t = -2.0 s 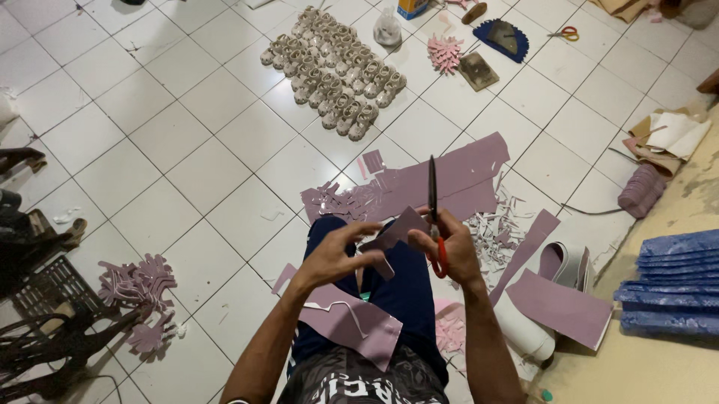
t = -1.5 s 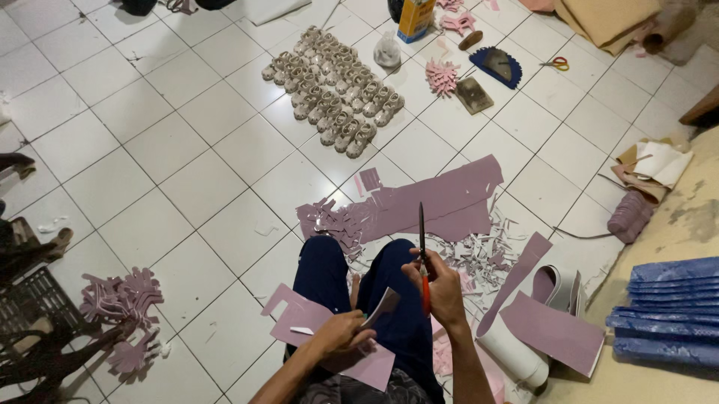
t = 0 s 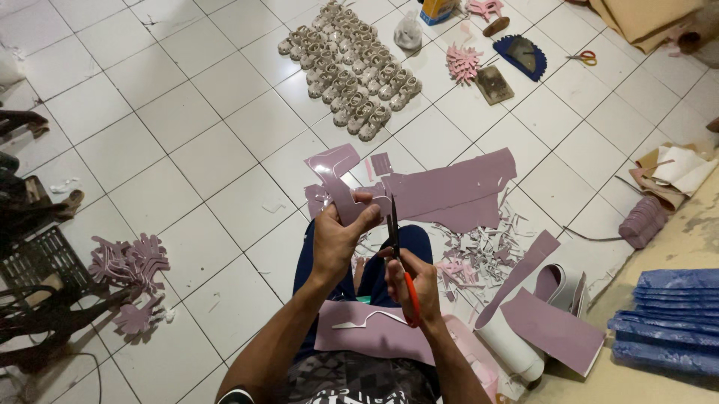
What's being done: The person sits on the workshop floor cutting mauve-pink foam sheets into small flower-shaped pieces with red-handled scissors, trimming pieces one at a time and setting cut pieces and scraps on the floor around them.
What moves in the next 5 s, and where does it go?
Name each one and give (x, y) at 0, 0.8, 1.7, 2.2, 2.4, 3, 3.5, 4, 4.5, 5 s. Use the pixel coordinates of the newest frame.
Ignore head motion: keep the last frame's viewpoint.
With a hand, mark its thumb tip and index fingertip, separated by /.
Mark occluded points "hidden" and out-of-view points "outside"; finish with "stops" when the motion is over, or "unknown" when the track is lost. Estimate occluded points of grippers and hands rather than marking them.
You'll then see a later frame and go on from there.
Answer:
small U-shaped mauve foam piece: (340, 185) (354, 171) (393, 172) (399, 175) (409, 198) (411, 197) (401, 194) (398, 191) (398, 196) (402, 213)
left hand: (373, 210)/(370, 199) (355, 194)/(344, 163) (380, 203)/(378, 165) (373, 193)/(379, 180) (384, 213)/(392, 196) (382, 216)/(389, 205) (388, 223)/(387, 215) (383, 216)/(388, 185) (391, 223)/(388, 191) (391, 223)/(391, 194)

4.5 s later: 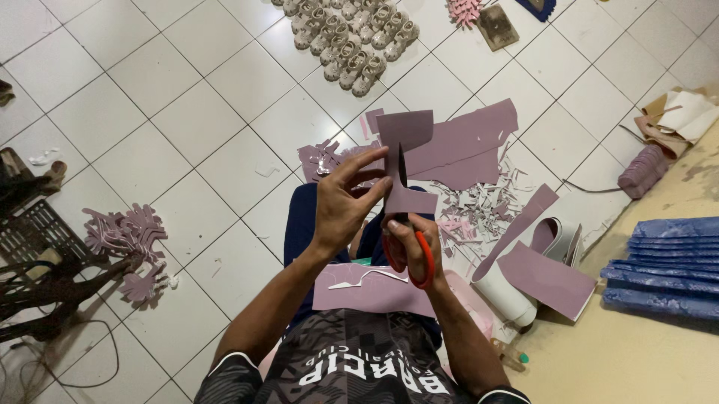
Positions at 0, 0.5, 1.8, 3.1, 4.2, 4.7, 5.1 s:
red-handled scissors: (407, 221) (408, 217) (407, 222) (410, 214) (404, 218) (399, 210) (440, 200)
small U-shaped mauve foam piece: (398, 157) (402, 175) (403, 200) (368, 190) (358, 173) (385, 219) (379, 210)
left hand: (390, 185)/(386, 152) (391, 186)/(390, 155) (381, 181)/(387, 163) (370, 158)/(363, 152) (377, 180)/(370, 163) (384, 183)/(379, 178) (373, 187)/(384, 184)
right hand: (394, 224)/(386, 231) (396, 217)/(382, 212) (398, 223)/(380, 226) (398, 215)/(390, 219) (394, 227)/(384, 214) (408, 203)/(384, 206) (414, 198)/(420, 188)

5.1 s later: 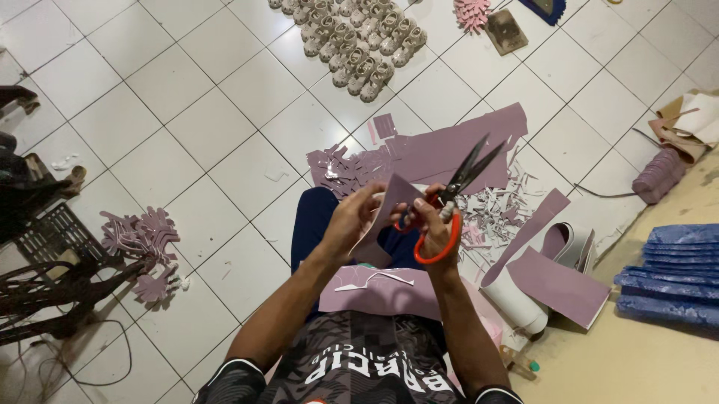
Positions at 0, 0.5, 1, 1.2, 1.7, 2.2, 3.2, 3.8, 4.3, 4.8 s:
red-handled scissors: (446, 204) (408, 220) (402, 217) (404, 216) (404, 220) (415, 219) (412, 218) (411, 215) (409, 215) (405, 219)
small U-shaped mauve foam piece: (385, 213) (334, 153) (336, 160) (337, 160) (342, 169) (359, 193) (360, 185) (358, 169) (363, 135) (383, 128)
left hand: (379, 191)/(391, 188) (367, 159)/(356, 125) (377, 170)/(368, 133) (380, 170)/(371, 134) (375, 164)/(374, 146) (391, 185)/(390, 173) (388, 191)/(382, 164) (395, 188)/(389, 168) (387, 183)/(378, 156) (378, 170)/(381, 155)
right hand: (420, 201)/(427, 192) (404, 223)/(390, 223) (392, 224)/(385, 214) (394, 222)/(387, 215) (393, 225)/(388, 231) (409, 224)/(390, 219) (407, 220)/(400, 232) (399, 213)/(391, 210) (399, 218)/(388, 218) (394, 221)/(384, 226)

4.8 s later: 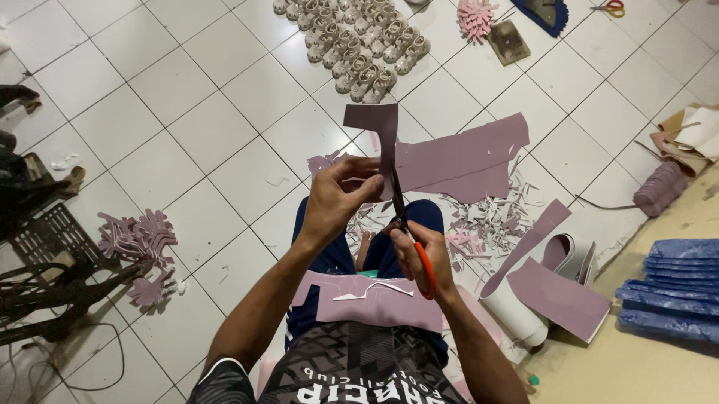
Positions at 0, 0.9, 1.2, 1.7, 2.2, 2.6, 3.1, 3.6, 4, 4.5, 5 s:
red-handled scissors: (406, 229) (404, 223) (409, 219) (412, 220) (409, 221) (412, 217) (414, 215) (412, 220) (407, 223) (401, 213) (402, 217)
small U-shaped mauve foam piece: (385, 137) (383, 151) (392, 166) (397, 172) (399, 207) (406, 213) (407, 217) (385, 211) (372, 208) (357, 201) (347, 183)
left hand: (379, 179)/(383, 163) (385, 176)/(381, 152) (389, 185)/(389, 159) (397, 188)/(387, 162) (388, 183)/(391, 164) (394, 185)/(393, 165) (398, 197)/(392, 168) (390, 195)/(380, 151) (394, 211)/(370, 171) (380, 191)/(362, 153) (373, 183)/(371, 156)
right hand: (395, 231)/(384, 235) (394, 227)/(385, 238) (392, 220)/(388, 230) (397, 223)/(394, 236) (390, 221)/(382, 215) (396, 222)/(386, 227) (398, 220)/(390, 220) (402, 224)/(394, 227) (396, 219)/(389, 231) (395, 211)/(379, 211) (394, 216)/(379, 223)

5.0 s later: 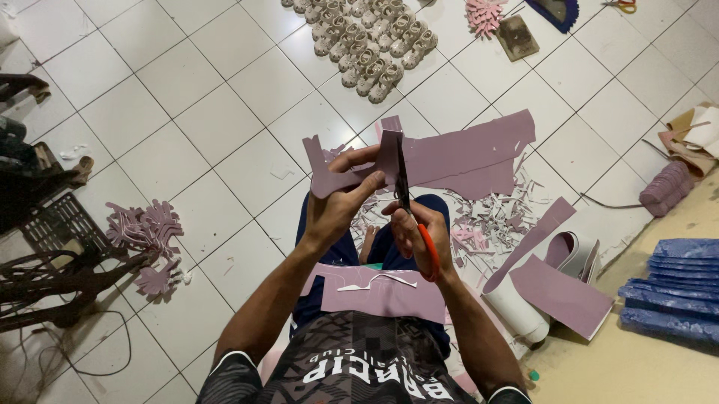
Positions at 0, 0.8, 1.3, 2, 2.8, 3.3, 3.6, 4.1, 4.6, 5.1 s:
red-handled scissors: (408, 210) (410, 215) (425, 219) (435, 234) (469, 233) (465, 221) (483, 209) (421, 226) (422, 212) (414, 213)
small U-shaped mauve foam piece: (354, 175) (360, 179) (384, 191) (348, 154) hidden hidden hidden hidden hidden hidden
notched mauve foam sheet: (375, 292) (375, 292) (375, 292) (375, 292) (418, 171) (427, 186) (452, 180) (401, 135) (402, 151) (384, 140)
left hand: (380, 176)/(378, 149) (385, 181)/(388, 167) (407, 188)/(408, 174) (368, 137)/(362, 146) (398, 170)/(398, 167) (401, 150)/(407, 153) (388, 178)/(412, 182) (388, 157)/(398, 157) (382, 174)/(397, 171) (370, 155)/(382, 160)
right hand: (400, 209)/(385, 216) (405, 214)/(386, 217) (421, 217)/(404, 235) (430, 231)/(416, 239) (462, 230)/(449, 234) (442, 226)/(445, 222) (456, 204)/(464, 219) (409, 232)/(411, 226) (417, 214)/(399, 202) (410, 217)/(400, 234)

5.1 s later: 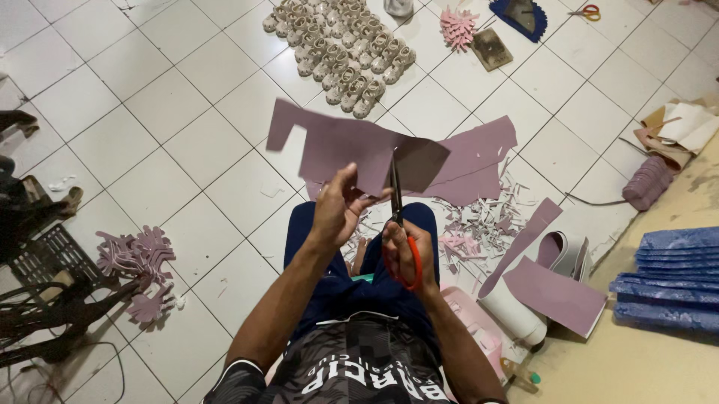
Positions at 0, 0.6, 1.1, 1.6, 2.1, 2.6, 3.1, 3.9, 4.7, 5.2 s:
red-handled scissors: (399, 221) (402, 227) (405, 227) (396, 230) (400, 225) (400, 228) (404, 231) (406, 236) (410, 243) (418, 249)
notched mauve foam sheet: (359, 151) (366, 152) (370, 153) (409, 150) (417, 159) (415, 168) (415, 180) (425, 172) (424, 170) (433, 184)
left hand: (352, 167)/(364, 172) (367, 189)/(363, 181) (372, 191)/(368, 181) (370, 172)/(360, 135) (378, 182)/(375, 146) (377, 183)/(378, 151) (381, 189)/(389, 173) (382, 196)/(384, 184) (387, 196)/(395, 168) (401, 212)/(407, 184)
right hand: (395, 225)/(387, 243) (401, 231)/(391, 243) (405, 233)/(395, 246) (400, 233)/(376, 233) (402, 225)/(379, 231) (388, 229)/(388, 244) (391, 232)/(391, 247) (401, 234)/(389, 248) (402, 246)/(390, 242) (408, 250)/(401, 260)

